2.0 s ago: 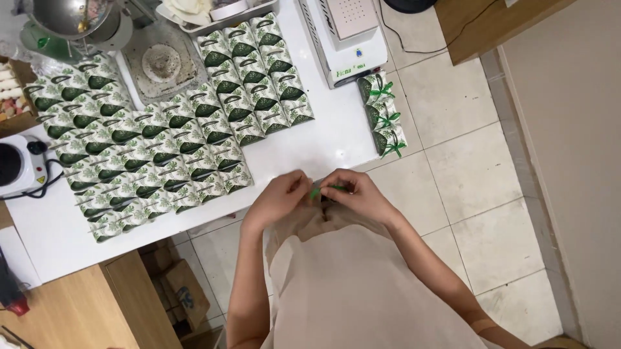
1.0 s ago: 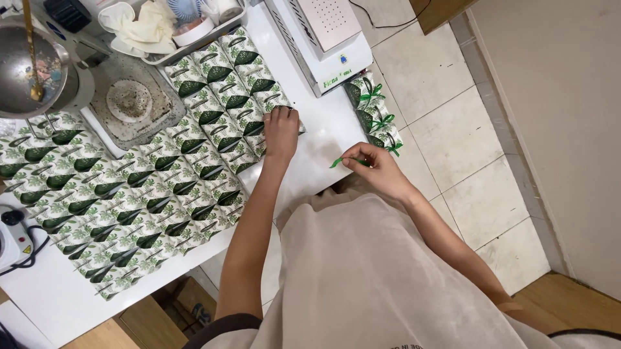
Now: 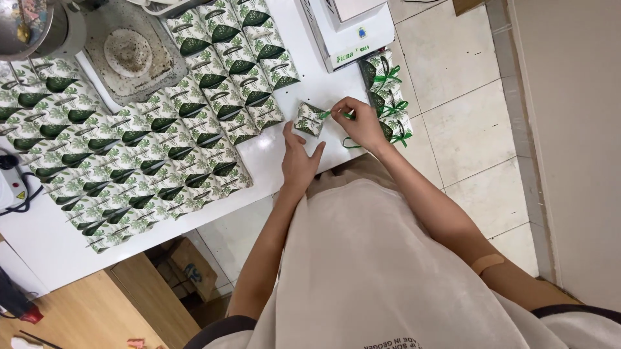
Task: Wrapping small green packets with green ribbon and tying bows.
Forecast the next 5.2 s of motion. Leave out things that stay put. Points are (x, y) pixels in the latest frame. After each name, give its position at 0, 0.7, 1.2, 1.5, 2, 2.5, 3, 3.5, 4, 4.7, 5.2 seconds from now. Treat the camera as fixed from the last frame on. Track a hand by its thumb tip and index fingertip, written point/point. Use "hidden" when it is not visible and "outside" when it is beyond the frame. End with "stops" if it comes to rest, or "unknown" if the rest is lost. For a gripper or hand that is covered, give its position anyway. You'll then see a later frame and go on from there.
green and white leaf-print packet: (310, 119) (310, 115) (310, 116) (325, 109) stops
green ribbon: (336, 114) (327, 113) (324, 120) (321, 126) (319, 129) (326, 124) (339, 125) (339, 130) (338, 127) stops
left hand: (323, 145)/(288, 122) (304, 133)/(293, 102) (307, 123)/(303, 124) (286, 142)/(284, 142) (308, 171)/(305, 170) (338, 161)/(333, 160) (342, 151)/(346, 139) (342, 145)/(342, 140) (343, 147)/(344, 140) (335, 139)/(331, 140) (333, 144)/(332, 143)
right hand: (334, 113)/(335, 111) (325, 112)/(326, 110) (319, 125)/(319, 114) (343, 138)/(343, 129) (339, 139)/(334, 136) (344, 140)/(341, 134) (360, 146)/(364, 126) (356, 147)/(359, 131) (352, 148)/(354, 128) (347, 145)/(343, 143) (347, 133)/(346, 116)

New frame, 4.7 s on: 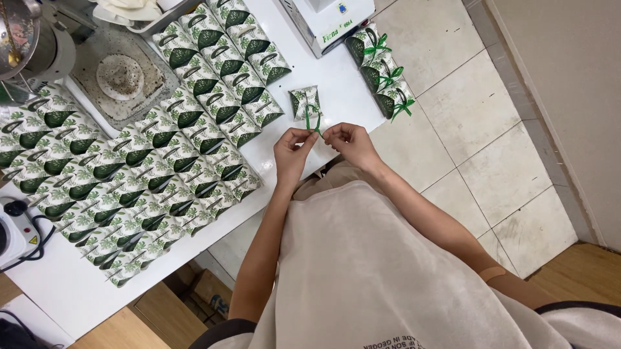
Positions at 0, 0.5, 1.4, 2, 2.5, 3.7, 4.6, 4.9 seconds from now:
green and white leaf-print packet: (305, 102) (305, 102) (305, 102) (305, 103) (304, 104) (302, 104) (308, 103) (318, 70)
green ribbon: (312, 119) (312, 121) (314, 122) (310, 112) (311, 112) (311, 115) (314, 116) (330, 92)
left hand: (316, 135)/(311, 136) (312, 140)/(311, 139) (308, 136)/(306, 138) (274, 133)/(273, 133) (267, 129)/(269, 129) (298, 120)/(297, 122) (304, 122)/(302, 122) (317, 89)/(312, 89)
right hand: (329, 138)/(325, 137) (323, 126)/(319, 110) (325, 120)/(323, 118) (345, 99)/(346, 99) (351, 99)/(352, 96) (315, 118)/(316, 113) (321, 113)/(324, 109) (335, 81)/(340, 80)

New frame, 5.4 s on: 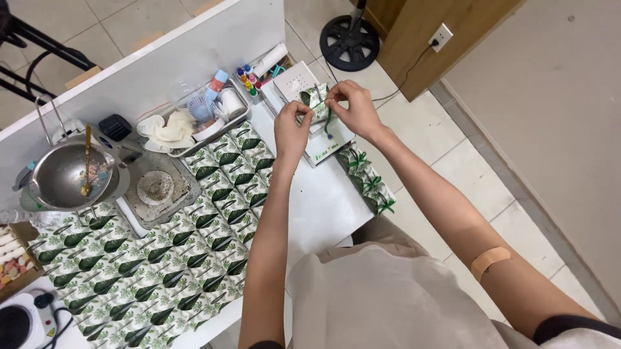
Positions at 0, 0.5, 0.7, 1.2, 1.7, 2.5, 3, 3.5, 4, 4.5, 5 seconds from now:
green and white leaf-print packet: (314, 101) (310, 85) (309, 87) (317, 90) (314, 91) (318, 81) stops
green ribbon: (325, 111) (306, 101) (306, 101) (314, 103) (317, 102) (317, 105) (323, 102) (319, 99) (316, 96) (316, 99) (318, 101)
left hand: (312, 113)/(308, 112) (408, 165)/(399, 139) (454, 187)/(436, 145) (476, 199)/(443, 148) (320, 101)/(295, 86) (307, 116)/(314, 122) (319, 108)/(316, 106) (313, 103)/(311, 101) (313, 101)/(310, 99) (319, 106)/(315, 95) (322, 103)/(319, 99)
right hand: (328, 102)/(331, 98) (317, 110)/(324, 81) (317, 109)/(333, 83) (322, 107)/(335, 86) (333, 113)/(336, 93) (336, 105)/(330, 114) (334, 103)/(327, 98) (326, 102)/(323, 90) (320, 100)/(318, 95) (324, 97)/(321, 94) (326, 102)/(321, 99)

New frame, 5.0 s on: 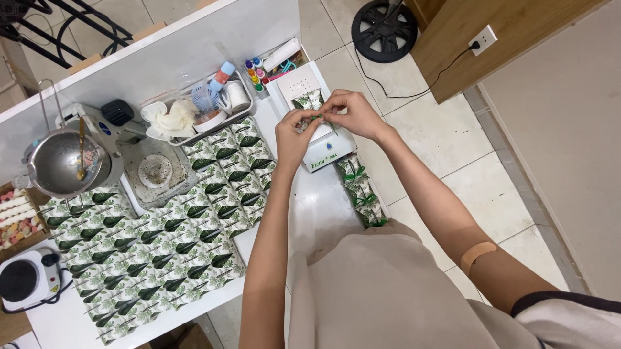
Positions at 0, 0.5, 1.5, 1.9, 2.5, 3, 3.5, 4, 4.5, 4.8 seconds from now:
left hand: (320, 119)/(318, 114) (321, 125)/(320, 119) (315, 114)/(313, 111) (314, 119)/(312, 114) (308, 120)/(304, 117) (308, 123)/(305, 123) (310, 126)/(308, 127) (311, 124)/(308, 126) (310, 123)/(306, 124) (311, 125)/(295, 119)
right hand: (325, 117)/(320, 114) (322, 113)/(319, 113) (321, 112)/(323, 113) (321, 117)/(322, 118) (312, 120)/(311, 114) (313, 122)/(310, 115) (311, 118)/(310, 117) (312, 120)/(311, 119) stops

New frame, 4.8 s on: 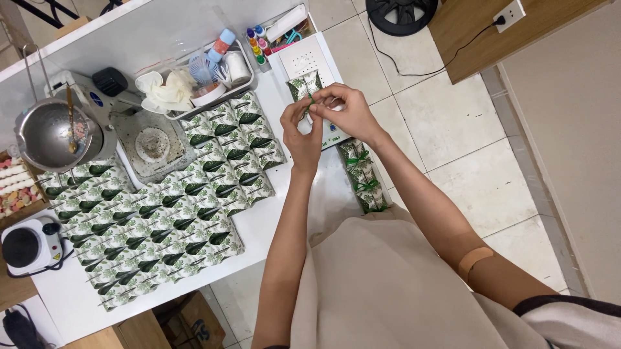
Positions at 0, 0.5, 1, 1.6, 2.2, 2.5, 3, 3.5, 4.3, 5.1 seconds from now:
left hand: (316, 109)/(299, 102) (308, 103)/(287, 96) (308, 103)/(287, 95) (307, 103)/(295, 97) (307, 103)/(298, 97) (307, 103)/(300, 97) (306, 103)/(298, 92) (302, 103)/(293, 88) (294, 107)/(273, 82) (317, 105)/(305, 84)
right hand: (314, 107)/(313, 98) (315, 110)/(314, 100) (316, 108)/(313, 100) (317, 106)/(317, 101) (318, 103)/(318, 100) (317, 105)/(319, 98) (320, 95)/(324, 93) (326, 95)/(327, 92) (332, 93)/(331, 89) (318, 90)/(317, 81)

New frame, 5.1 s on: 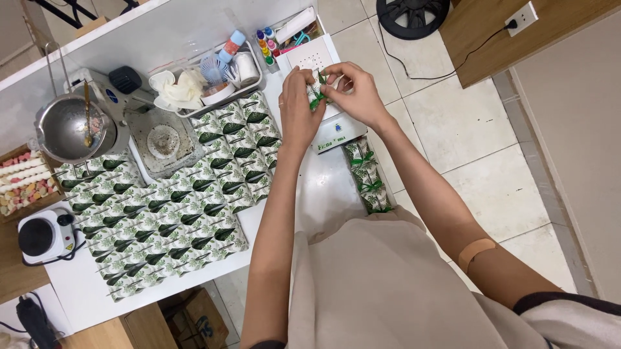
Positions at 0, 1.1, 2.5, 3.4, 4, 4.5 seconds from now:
left hand: (323, 101)/(312, 80) (321, 102)/(300, 68) (323, 93)/(307, 76) (322, 109)/(304, 105) (314, 103)/(305, 105) (305, 102)/(301, 105)
right hand: (325, 86)/(324, 77) (333, 106)/(334, 101) (323, 116)/(319, 117) (325, 103)/(331, 95) (328, 94)/(331, 91) (326, 95)/(329, 94)

